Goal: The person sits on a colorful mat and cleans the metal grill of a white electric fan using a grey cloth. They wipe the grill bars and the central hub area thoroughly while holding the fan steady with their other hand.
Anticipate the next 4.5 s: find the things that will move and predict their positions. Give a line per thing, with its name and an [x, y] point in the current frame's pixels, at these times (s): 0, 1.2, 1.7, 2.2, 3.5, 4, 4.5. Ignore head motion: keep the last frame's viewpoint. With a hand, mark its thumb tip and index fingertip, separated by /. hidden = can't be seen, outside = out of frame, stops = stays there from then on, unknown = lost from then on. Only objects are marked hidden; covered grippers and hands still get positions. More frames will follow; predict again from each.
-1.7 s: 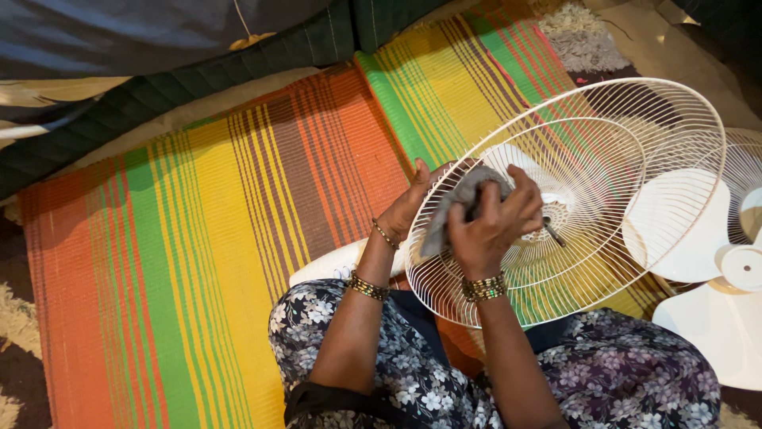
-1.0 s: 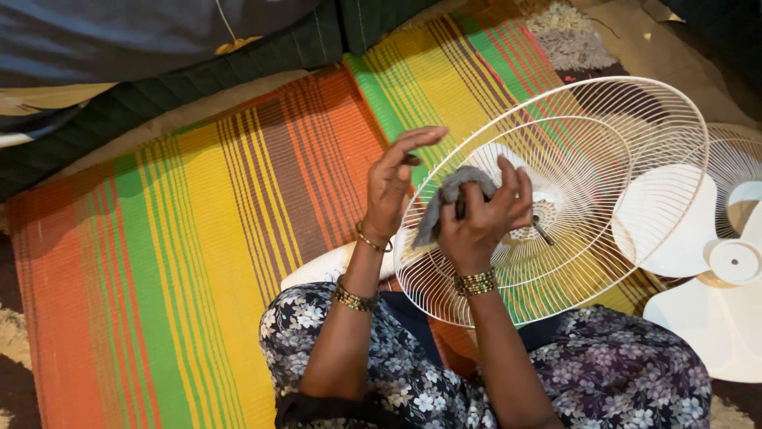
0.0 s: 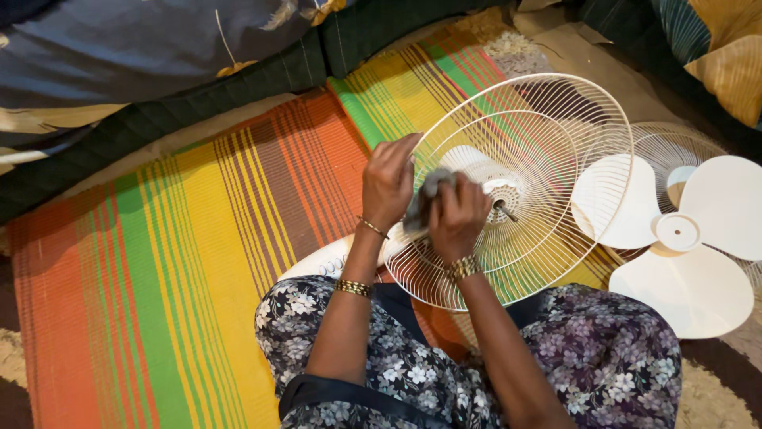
grey cloth: [425, 197] [436, 211] [426, 172] [430, 231] [442, 263] [442, 262] [441, 269]
white electric fan with wire grill: [498, 194] [497, 203] [493, 199] [496, 212] [491, 214] [489, 204] [497, 205]
left hand: [410, 156]/[419, 131] [408, 157]/[411, 145] [411, 160]/[413, 146] [402, 168]/[406, 150] [386, 178]/[399, 151] [387, 173]/[394, 159] [393, 179]/[399, 158]
right hand: [435, 196]/[441, 184] [455, 186]/[460, 184] [431, 158]/[435, 159] [451, 208]/[453, 206] [460, 246]/[461, 242] [463, 249]/[463, 248] [457, 260]/[462, 256]

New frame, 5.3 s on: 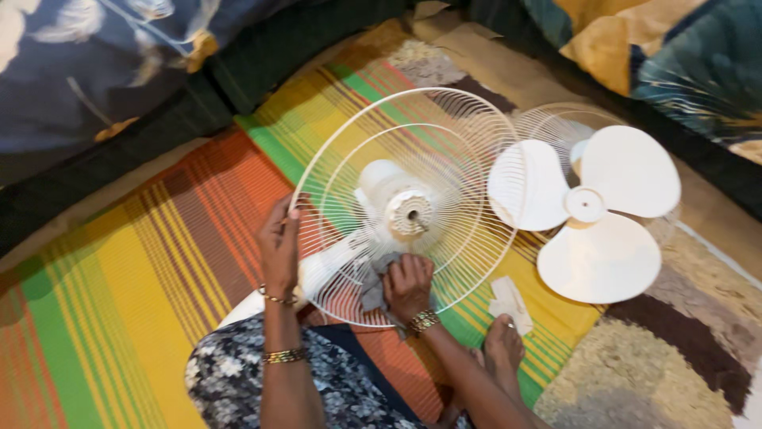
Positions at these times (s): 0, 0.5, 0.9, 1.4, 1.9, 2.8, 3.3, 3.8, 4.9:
grey cloth: [376, 284] [319, 192] [320, 198] [303, 189] [330, 221] [341, 231] [365, 243] [370, 244] [378, 263]
left hand: [296, 211]/[301, 195] [290, 210]/[309, 194] [289, 210]/[305, 194] [284, 211]/[303, 192] [285, 209]/[301, 191] [287, 211]/[305, 196] [291, 215]/[313, 207] [290, 233]/[295, 228] outside
right hand: [385, 273]/[393, 271] [331, 185]/[340, 180] [335, 186]/[340, 184] [304, 184]/[314, 178] [346, 199]/[353, 201] [353, 216]/[354, 211] [370, 225]/[369, 219] [370, 219]/[369, 214] [387, 261]/[384, 244]

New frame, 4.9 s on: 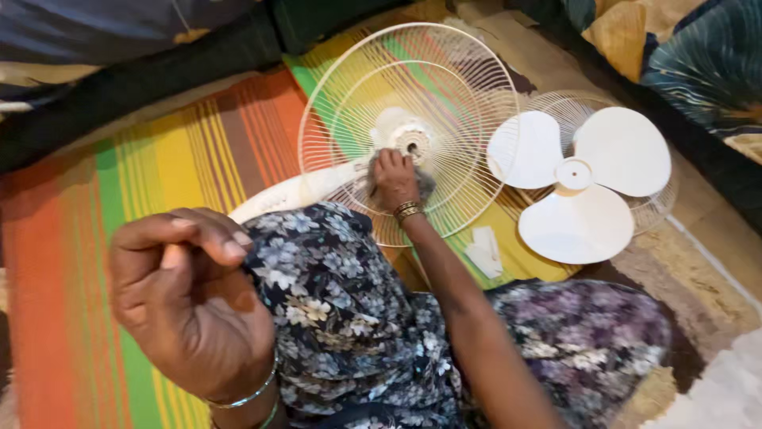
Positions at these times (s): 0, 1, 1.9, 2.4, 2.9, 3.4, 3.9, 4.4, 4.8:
grey cloth: [375, 181] [379, 200] [343, 65] [358, 69] [346, 76] [348, 78] [358, 110] [365, 133] [345, 107]
white electric fan with wire grill: [408, 141] [408, 141] [417, 127] [412, 124] [417, 121] [412, 124] [410, 123] [409, 123] [404, 120]
left hand: [174, 251]/[192, 252] [302, 121]/[304, 113] [315, 39]/[327, 47] [316, 37]/[330, 53] [311, 45]/[333, 54] [324, 49]/[346, 51] [323, 48]/[346, 51] [323, 52]/[343, 53] [327, 55]/[343, 51]
right hand: [383, 180]/[383, 166] [390, 195]/[395, 186] [353, 64]/[360, 51] [354, 73]/[361, 71] [352, 76]/[361, 67] [344, 74]/[356, 66] [365, 106]/[371, 94] [373, 131]/[378, 120] [351, 106]/[355, 96]

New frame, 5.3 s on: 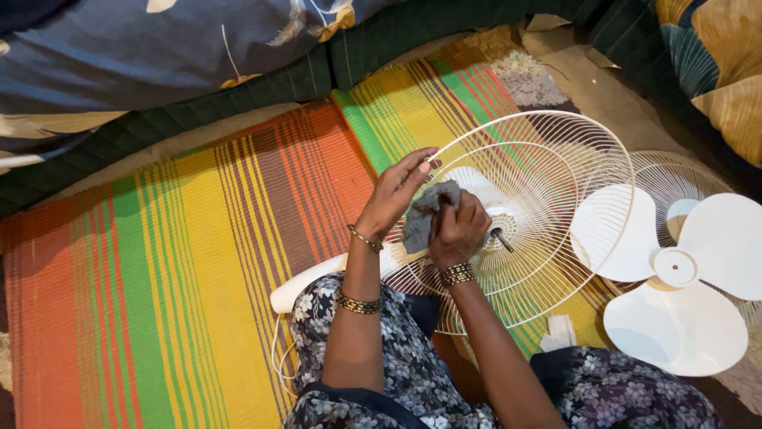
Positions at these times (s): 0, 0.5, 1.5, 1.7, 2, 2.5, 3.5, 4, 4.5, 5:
grey cloth: [427, 212] [433, 225] [446, 300] [473, 285] [511, 337] [514, 326] [475, 297] [475, 302] [508, 312] [504, 321]
white electric fan with wire grill: [497, 224] [502, 228] [478, 225] stops
left hand: [427, 164]/[436, 150] [414, 165]/[425, 161] [367, 203]/[341, 197] [435, 261]/[410, 235] [506, 323]/[507, 280] [498, 290]/[496, 279] [458, 268]/[464, 279] [451, 269]/[458, 284] [472, 298]/[472, 306] [349, 153]/[352, 143]
right hand: [437, 208]/[446, 201] [454, 221]/[455, 213] [470, 291]/[470, 284] [494, 286]/[497, 278] [529, 316]/[528, 305] [558, 296]/[534, 285] [517, 287]/[517, 270] [505, 325]/[500, 306] [534, 302]/[512, 279] [491, 323]/[489, 289]

